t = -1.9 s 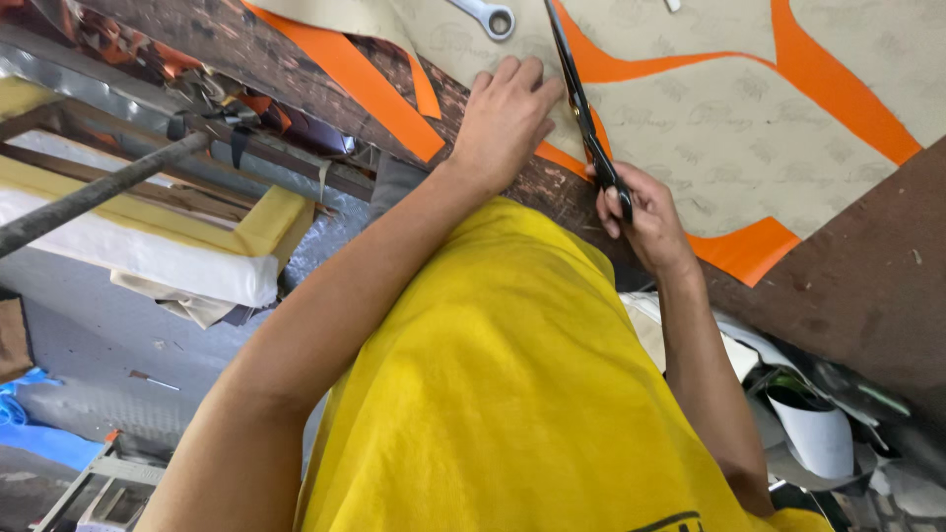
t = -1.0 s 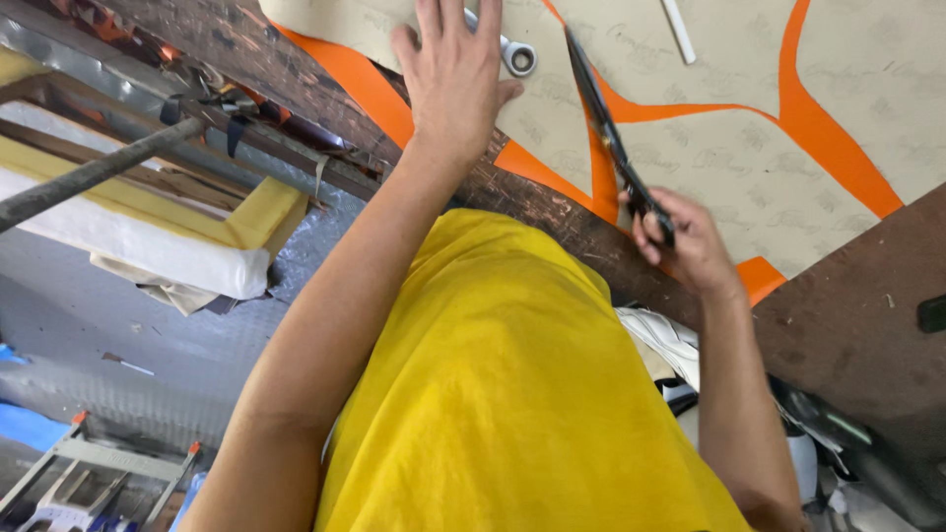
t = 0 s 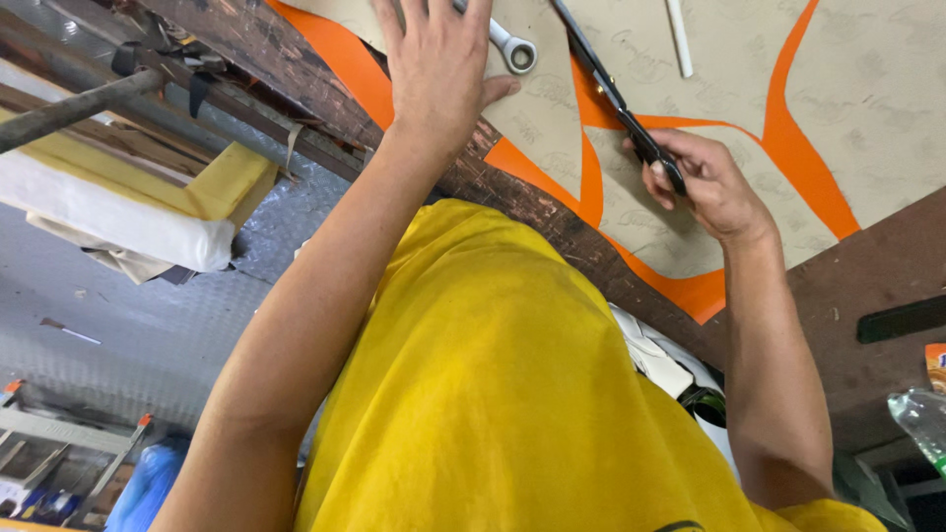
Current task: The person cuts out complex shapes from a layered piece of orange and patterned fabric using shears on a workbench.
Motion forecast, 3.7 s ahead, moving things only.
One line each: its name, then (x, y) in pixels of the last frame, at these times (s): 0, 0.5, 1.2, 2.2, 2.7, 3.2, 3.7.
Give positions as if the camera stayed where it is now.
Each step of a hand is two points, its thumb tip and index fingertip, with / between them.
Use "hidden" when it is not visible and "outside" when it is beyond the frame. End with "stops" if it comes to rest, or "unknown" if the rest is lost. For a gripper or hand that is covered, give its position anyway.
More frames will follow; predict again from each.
black tailor's shears: (621, 108) (614, 91) (610, 66) (570, 21) (555, 2) (557, 5) outside
right hand: (651, 174)/(630, 154) (659, 159)/(633, 137) (653, 132)/(632, 110) (613, 92)/(595, 75) (604, 78)/(583, 64) (600, 73)/(583, 62) outside

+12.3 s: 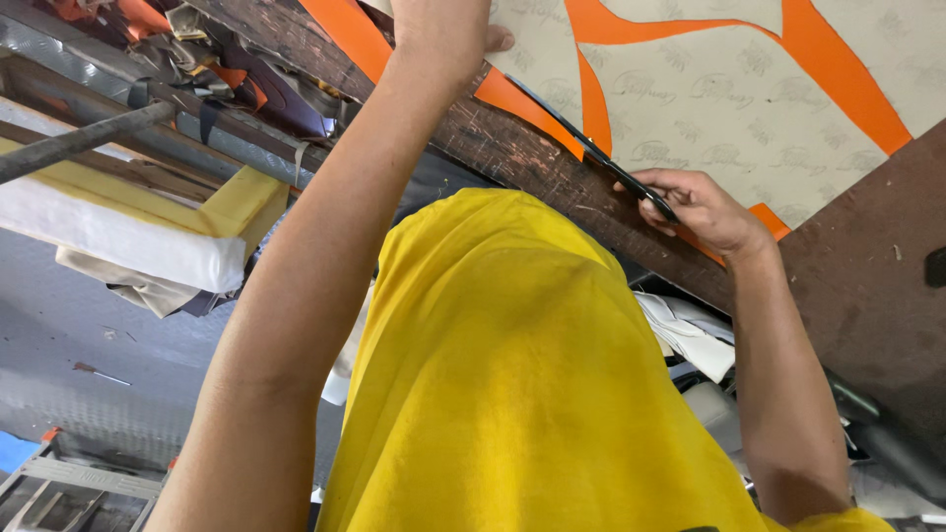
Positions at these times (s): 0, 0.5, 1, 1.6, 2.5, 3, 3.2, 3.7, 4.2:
black tailor's shears: (594, 149) (583, 144) (588, 197) (899, 139) outside outside outside outside outside
small orange fabric offcut: (520, 108) (520, 108) (482, 172) (526, 190) (644, 245) (644, 245) hidden hidden hidden
right hand: (650, 204)/(622, 191) (641, 194)/(612, 182) (652, 225)/(628, 206) (837, 227)/(818, 208) (873, 422)/(862, 398) (915, 302)/outside (919, 286)/outside (929, 287)/outside (917, 268)/outside

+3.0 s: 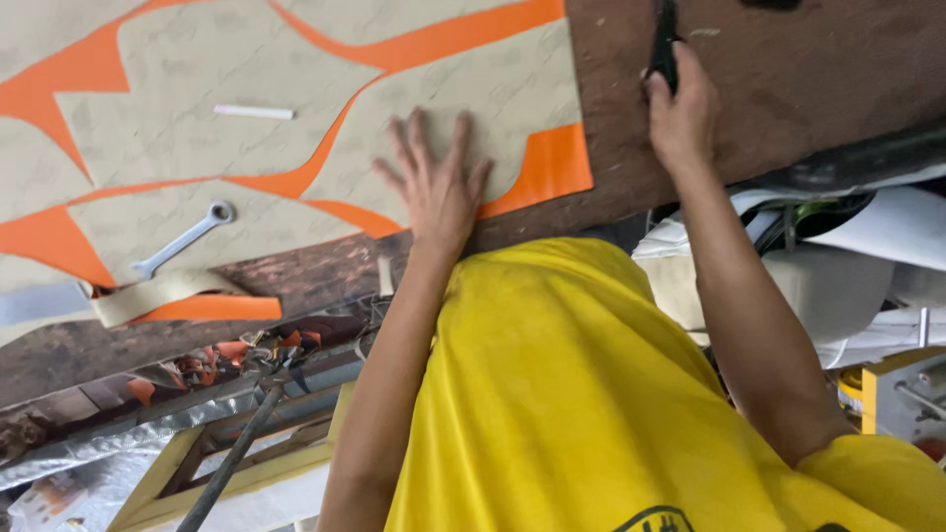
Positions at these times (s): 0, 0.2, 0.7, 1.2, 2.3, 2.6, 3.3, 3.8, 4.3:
black tailor's shears: (665, 27) outside outside outside stops
silver ratchet wrench: (185, 239) (185, 239) (185, 239) (185, 239) (185, 239) (185, 239) (185, 239) (206, 206) (377, 145)
left hand: (485, 164)/(462, 117) (477, 155)/(450, 107) (475, 153)/(446, 104) (475, 149)/(448, 99) (377, 116)/(324, 85) (379, 120)/(327, 89) (215, 230)/(191, 206) (210, 210)/(203, 201) (400, 133)/(405, 127)
right hand: (660, 76)/(678, 44) (656, 59)/(677, 16) (668, 47)/(688, 4) (605, 67)/(611, 21) (552, 104)/(551, 42) (551, 105)/(549, 43) (575, 70)/(575, 35) (579, 71)/(576, 28) (571, 86)/(569, 44)

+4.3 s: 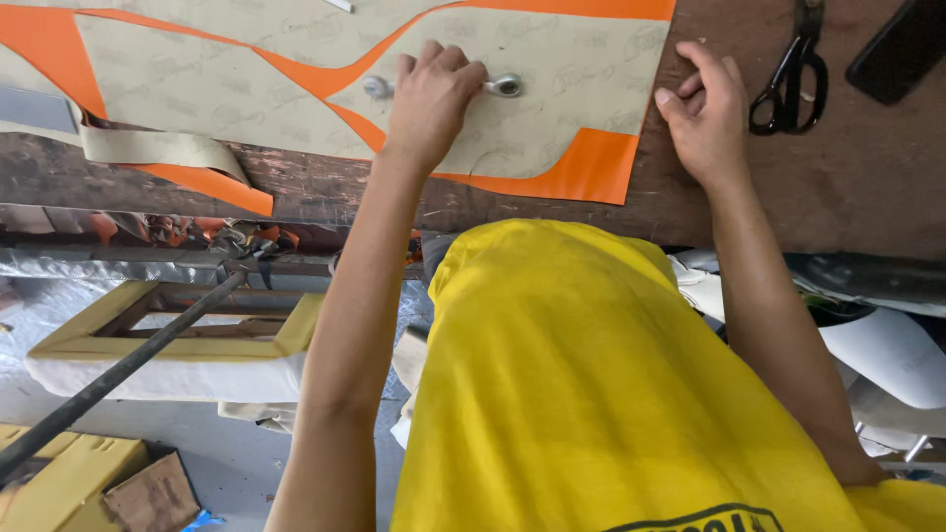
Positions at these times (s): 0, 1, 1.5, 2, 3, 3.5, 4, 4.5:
black tailor's shears: (803, 41) (802, 29) (813, 43) (791, 84) (730, 178) (732, 173) (729, 172) (720, 166)
silver ratchet wrench: (442, 87) (435, 106) stops
left hand: (472, 83)/(479, 79) (454, 132)/(459, 111) (533, 175)/(555, 158) (466, 105)/(466, 67) (600, 130)/(568, 81) (594, 131)/(559, 90) (583, 128)/(557, 92) (555, 130)/(561, 86)
right hand: (664, 98)/(683, 52) (778, 103)/(809, 63) (780, 131)/(813, 105) (759, 138)/(782, 119) (819, 217)/(773, 209) (812, 199)/(773, 195) (808, 198)/(770, 194) (812, 190)/(768, 188)

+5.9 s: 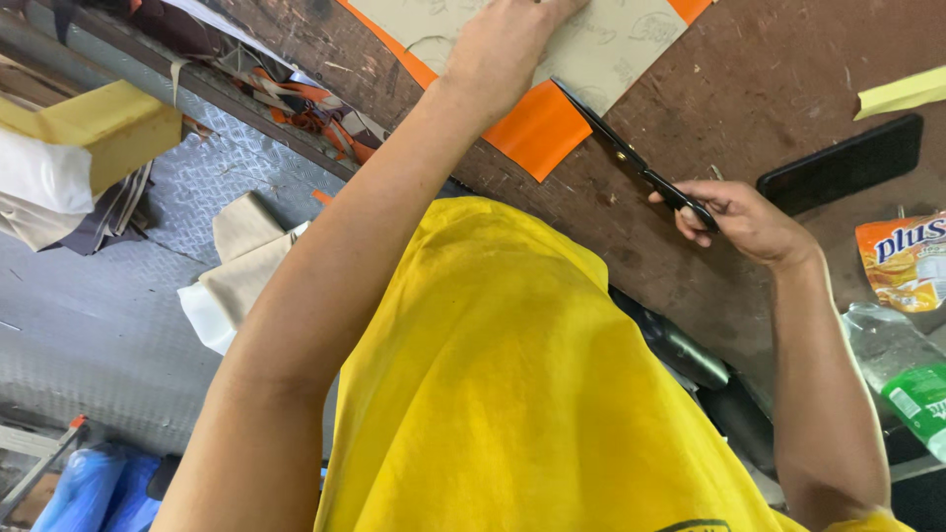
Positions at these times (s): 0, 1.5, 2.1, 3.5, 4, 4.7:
black tailor's shears: (633, 160) (684, 99) (713, 46) (674, 64) (664, 75) (636, 92)
left hand: (525, 38)/outside (525, 39)/outside (527, 46)/outside (498, 40)/outside stops
right hand: (686, 218)/(658, 202) (781, 117)/(742, 114) (832, 30)/(790, 27) (779, 46)/(736, 47) (762, 59)/(725, 59) (725, 96)/(695, 90)

